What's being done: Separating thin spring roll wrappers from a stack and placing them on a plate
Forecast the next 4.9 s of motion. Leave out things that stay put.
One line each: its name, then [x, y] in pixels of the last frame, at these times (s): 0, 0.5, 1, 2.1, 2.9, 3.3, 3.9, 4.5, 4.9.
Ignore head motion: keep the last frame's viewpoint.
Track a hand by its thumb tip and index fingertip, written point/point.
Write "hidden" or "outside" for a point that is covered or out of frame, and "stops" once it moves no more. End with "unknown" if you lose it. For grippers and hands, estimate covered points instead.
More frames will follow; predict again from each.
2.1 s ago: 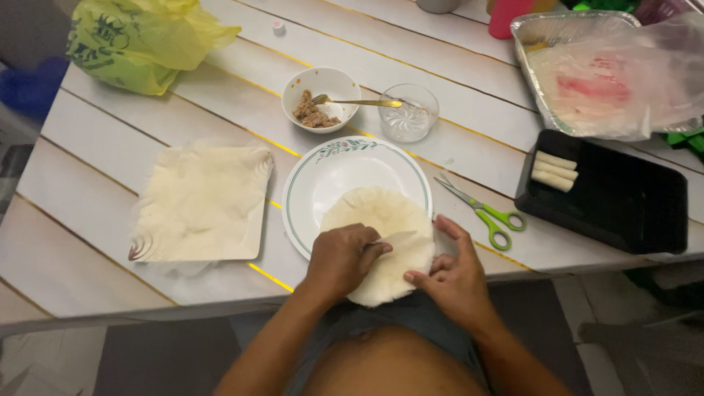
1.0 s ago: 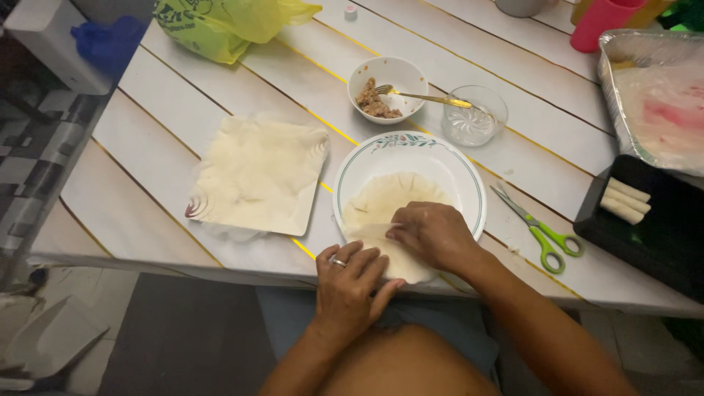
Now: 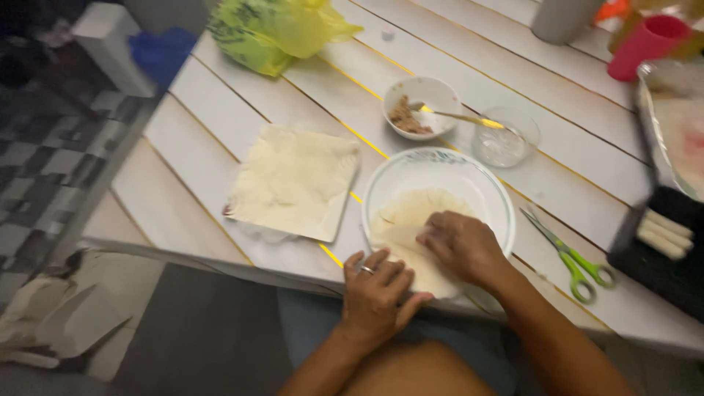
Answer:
thin round spring roll wrapper: [411, 233] [408, 234] [412, 232] [400, 230] [404, 228] [424, 242] [454, 253] [464, 253] [464, 248]
left hand: [432, 294]/[412, 278] [432, 298]/[404, 284] [432, 302]/[405, 288] [419, 304]/[400, 283] [417, 306]/[399, 281] [439, 305]/[421, 290] [449, 271]/[455, 240] [443, 266]/[456, 261] [449, 258]/[456, 252]
right hand: [421, 240]/[429, 234] [404, 239]/[419, 245] [411, 235]/[417, 240] [397, 238]/[403, 239] [400, 245]/[406, 231] [436, 258]/[432, 247] [459, 266]/[455, 257] [476, 280]/[531, 238] [473, 281]/[528, 238]

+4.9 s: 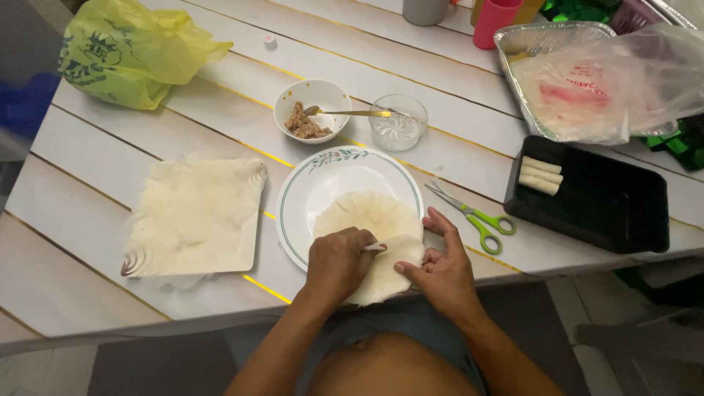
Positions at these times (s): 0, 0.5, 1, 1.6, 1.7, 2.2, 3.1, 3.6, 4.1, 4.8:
thin round spring roll wrapper: [381, 239] [379, 234] [362, 237] [351, 244] [350, 242] [340, 241] [333, 240] [333, 232] stops
left hand: [369, 253]/[375, 245] [373, 246]/[374, 242] [366, 253]/[361, 247] [387, 303]/[368, 289] [386, 302]/[368, 289] [387, 312]/[357, 305] [369, 306]/[338, 300] [369, 304]/[343, 291] [361, 294]/[330, 283] [362, 292]/[331, 284]
right hand: [396, 268]/[434, 213] [395, 273]/[432, 213] [372, 266]/[366, 246] [356, 252]/[362, 249] [356, 250]/[363, 247] [352, 262]/[340, 241] [336, 248]/[340, 246] [333, 246]/[336, 243] [332, 244]/[334, 244] [327, 249]/[328, 237]

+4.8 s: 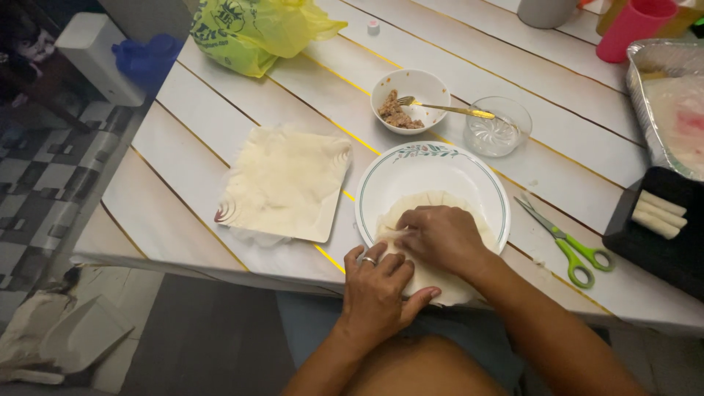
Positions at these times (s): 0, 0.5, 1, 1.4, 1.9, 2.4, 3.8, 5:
thin round spring roll wrapper: [405, 224] [408, 223] [409, 220] [410, 217] [406, 218] [408, 219] [413, 212] [442, 233]
left hand: [439, 290]/[408, 274] [438, 288]/[407, 277] [437, 289]/[407, 275] [438, 289]/[406, 277] [437, 289]/[407, 250] [436, 290]/[402, 257] [433, 289]/[402, 255] [443, 244]/[432, 243]
right hand: [402, 239]/[404, 228] [415, 233]/[412, 229] [412, 227]/[416, 230] [411, 224]/[417, 228] [403, 230]/[406, 224] [412, 228]/[411, 225] [417, 216]/[422, 220] [463, 265]/[462, 256]

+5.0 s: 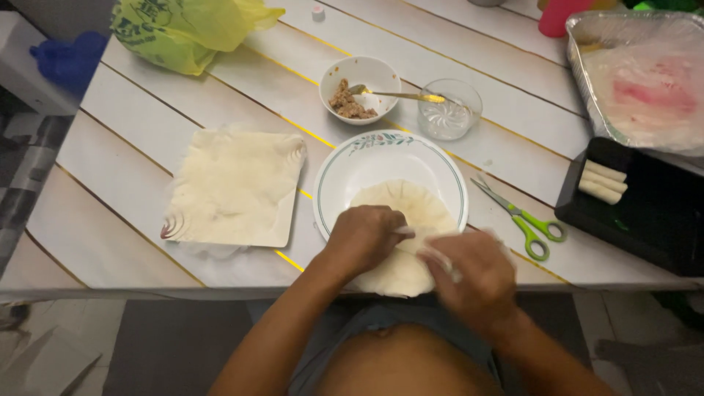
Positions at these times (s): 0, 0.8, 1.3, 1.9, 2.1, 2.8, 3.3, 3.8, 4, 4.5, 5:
thin round spring roll wrapper: [405, 224] [404, 217] [414, 214] [417, 215] [416, 215] [414, 211] stops
left hand: [406, 235]/[395, 236] [405, 221]/[387, 233] [429, 241]/[420, 234] [421, 222]/[412, 225] [419, 221]/[409, 224] [425, 246]/[418, 243] [431, 254]/[428, 240] [436, 240]/[425, 240] [435, 239]/[425, 240] [438, 240]/[417, 243] [440, 247]/[422, 245]
right hand: [424, 258]/[422, 249] [387, 302]/[389, 278] [390, 308]/[391, 281] [392, 307]/[393, 284] [392, 307]/[393, 284] [413, 314]/[421, 291] [419, 315]/[426, 291] [430, 304]/[437, 282] [422, 301]/[431, 272] [419, 305]/[427, 269] [437, 292]/[452, 276]

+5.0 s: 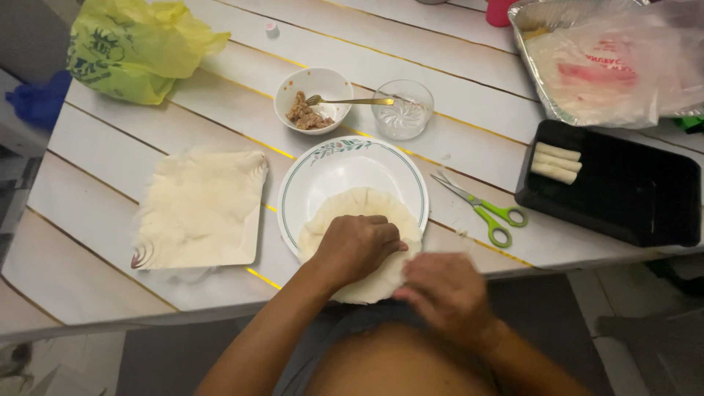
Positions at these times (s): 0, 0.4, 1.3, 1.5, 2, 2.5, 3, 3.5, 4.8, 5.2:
thin round spring roll wrapper: [372, 211] [371, 217] [349, 230] [348, 228] [349, 225] [339, 224] [344, 216] [345, 217] [334, 215] [333, 212]
left hand: [401, 244]/[385, 245] [388, 247]/[385, 228] [377, 288]/[373, 284] [375, 289]/[373, 285] [377, 294]/[368, 286] [372, 298]/[360, 272] [371, 297]/[359, 272] [370, 297]/[358, 273] [372, 309]/[340, 273] [372, 307]/[338, 275]
right hand: [395, 289]/[407, 272] [387, 250]/[376, 218] [364, 241]/[373, 241] [365, 238]/[380, 239] [363, 237]/[369, 222] [347, 236]/[360, 231] [355, 221]/[364, 225] [357, 215]/[367, 220] [331, 222]/[348, 217] [334, 219]/[350, 217]

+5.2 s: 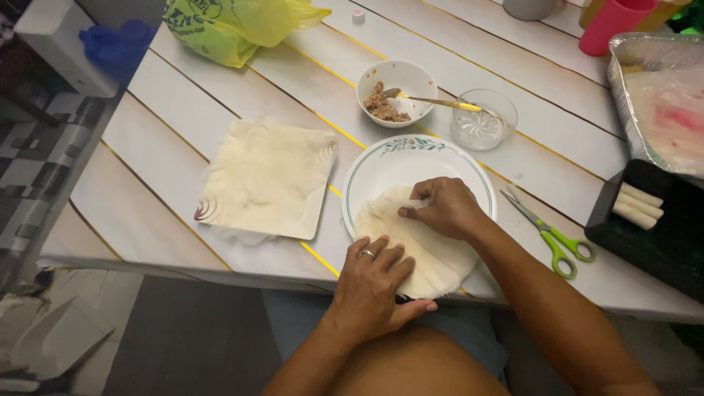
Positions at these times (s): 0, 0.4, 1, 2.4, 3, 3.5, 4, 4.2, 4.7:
thin round spring roll wrapper: [401, 206] [387, 205] [388, 206] [412, 216] [433, 213] [445, 219] [439, 205] [434, 204] [430, 201]
stack of round spring roll wrappers: [417, 245] [417, 245] [417, 245] [414, 250] [416, 253] [423, 242] [417, 233] [410, 230] [410, 230]
left hand: [439, 308]/[407, 268] [430, 295]/[397, 245] [423, 286]/[388, 231] [403, 263]/[391, 217] [436, 249]/[442, 233] [442, 220]/[429, 219] [437, 209]/[422, 209] [438, 221]/[428, 204] [431, 205]/[415, 208]
right hand: [401, 212]/[417, 214] [390, 214]/[397, 205] [393, 208]/[397, 206] [415, 237]/[412, 192] [452, 267]/[473, 229] [444, 274]/[489, 225] [432, 278]/[438, 249] [427, 276]/[436, 246] [422, 275]/[434, 246]

